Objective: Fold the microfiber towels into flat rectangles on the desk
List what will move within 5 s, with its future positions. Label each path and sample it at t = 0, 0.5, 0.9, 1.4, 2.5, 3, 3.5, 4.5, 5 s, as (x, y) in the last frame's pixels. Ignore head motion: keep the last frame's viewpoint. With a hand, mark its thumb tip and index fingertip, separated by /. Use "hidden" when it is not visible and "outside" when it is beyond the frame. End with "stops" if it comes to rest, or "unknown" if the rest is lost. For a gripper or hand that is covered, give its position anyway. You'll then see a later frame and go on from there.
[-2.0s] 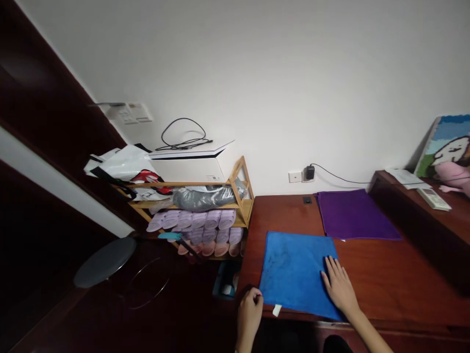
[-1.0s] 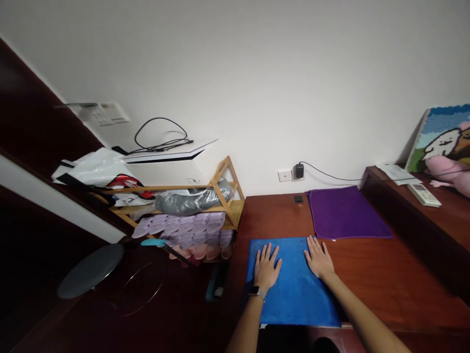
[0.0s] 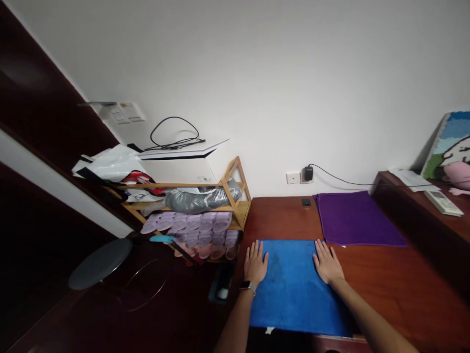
light blue square microfiber towel: (295, 283) (294, 278) (293, 278) (292, 275) (292, 275) (292, 277) (288, 277) (288, 277) (292, 279)
left hand: (266, 253)/(262, 241) (263, 250)/(260, 238) (316, 265)/(316, 250) (261, 268)/(260, 254) (263, 287)/(261, 270) (262, 288)/(261, 270) (312, 253)/(310, 239) (315, 255)/(312, 240) (262, 248)/(259, 236)
right hand: (313, 255)/(316, 241) (312, 252)/(315, 240) (317, 262)/(318, 248) (318, 264)/(320, 250) (320, 288)/(322, 270) (314, 251)/(316, 239) stops

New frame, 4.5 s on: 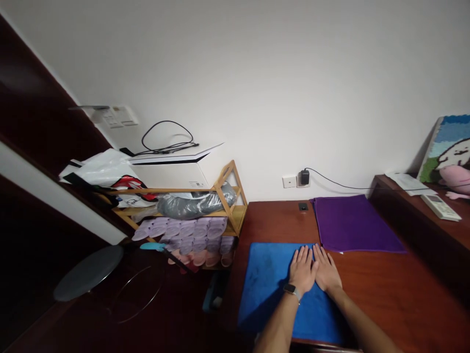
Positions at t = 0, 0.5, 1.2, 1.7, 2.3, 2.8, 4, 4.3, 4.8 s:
light blue square microfiber towel: (283, 286) (288, 289) (290, 289) (284, 288) (289, 289) (287, 285) (288, 290) (296, 310) outside
left hand: (312, 263)/(309, 247) (258, 255)/(255, 242) (265, 262)/(260, 248) (306, 286)/(302, 265) (256, 290)/(254, 271) (263, 289)/(261, 271) (245, 336)/(253, 323) (240, 349)/(252, 340) outside
right hand: (313, 262)/(313, 248) (311, 260)/(314, 247) (312, 261)/(314, 247) (313, 261)/(315, 247) (317, 272)/(318, 256) (321, 301)/(323, 281) (341, 352)/(324, 329) outside outside

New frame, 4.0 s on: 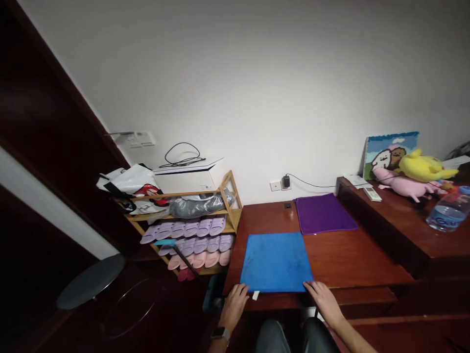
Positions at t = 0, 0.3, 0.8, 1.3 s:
light blue square microfiber towel: (276, 261) (281, 266) (335, 309) (327, 198)
left hand: (245, 295)/(251, 287) (243, 294)/(251, 291) (270, 268)/(274, 265) (297, 186)/(297, 187)
right hand: (313, 294)/(302, 282) (323, 293)/(311, 288) (385, 273)/(370, 264) (360, 182)/(357, 183)

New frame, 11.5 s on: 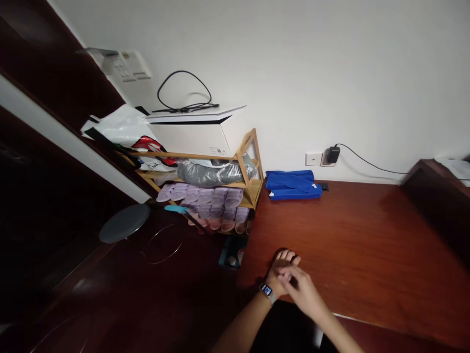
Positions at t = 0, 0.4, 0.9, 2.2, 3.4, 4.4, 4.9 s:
long royal blue microfiber towel: (295, 194) (294, 191) (291, 230) hidden hidden (393, 288) (346, 256)
right hand: (281, 274)/(279, 273) (297, 203)/(293, 196) (293, 237)/(286, 233) unknown

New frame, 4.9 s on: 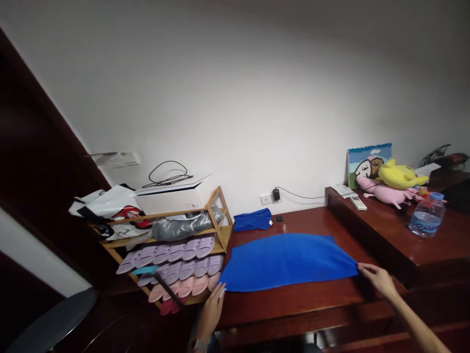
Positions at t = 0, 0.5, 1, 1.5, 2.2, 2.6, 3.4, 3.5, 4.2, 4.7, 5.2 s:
long royal blue microfiber towel: (286, 261) (289, 279) (290, 279) (291, 279) (291, 280) (294, 281) (295, 276) (294, 278) (294, 278) (307, 277) (297, 277)
left hand: (221, 293)/(226, 285) (220, 326)/(229, 310) (241, 277)/(245, 270) (243, 263)/(243, 254) (245, 263)/(243, 253) (243, 262)/(242, 253) (242, 263)/(241, 253) (241, 263)/(241, 253) (242, 261)/(242, 252) (271, 260)/(270, 252) (245, 258)/(247, 251)

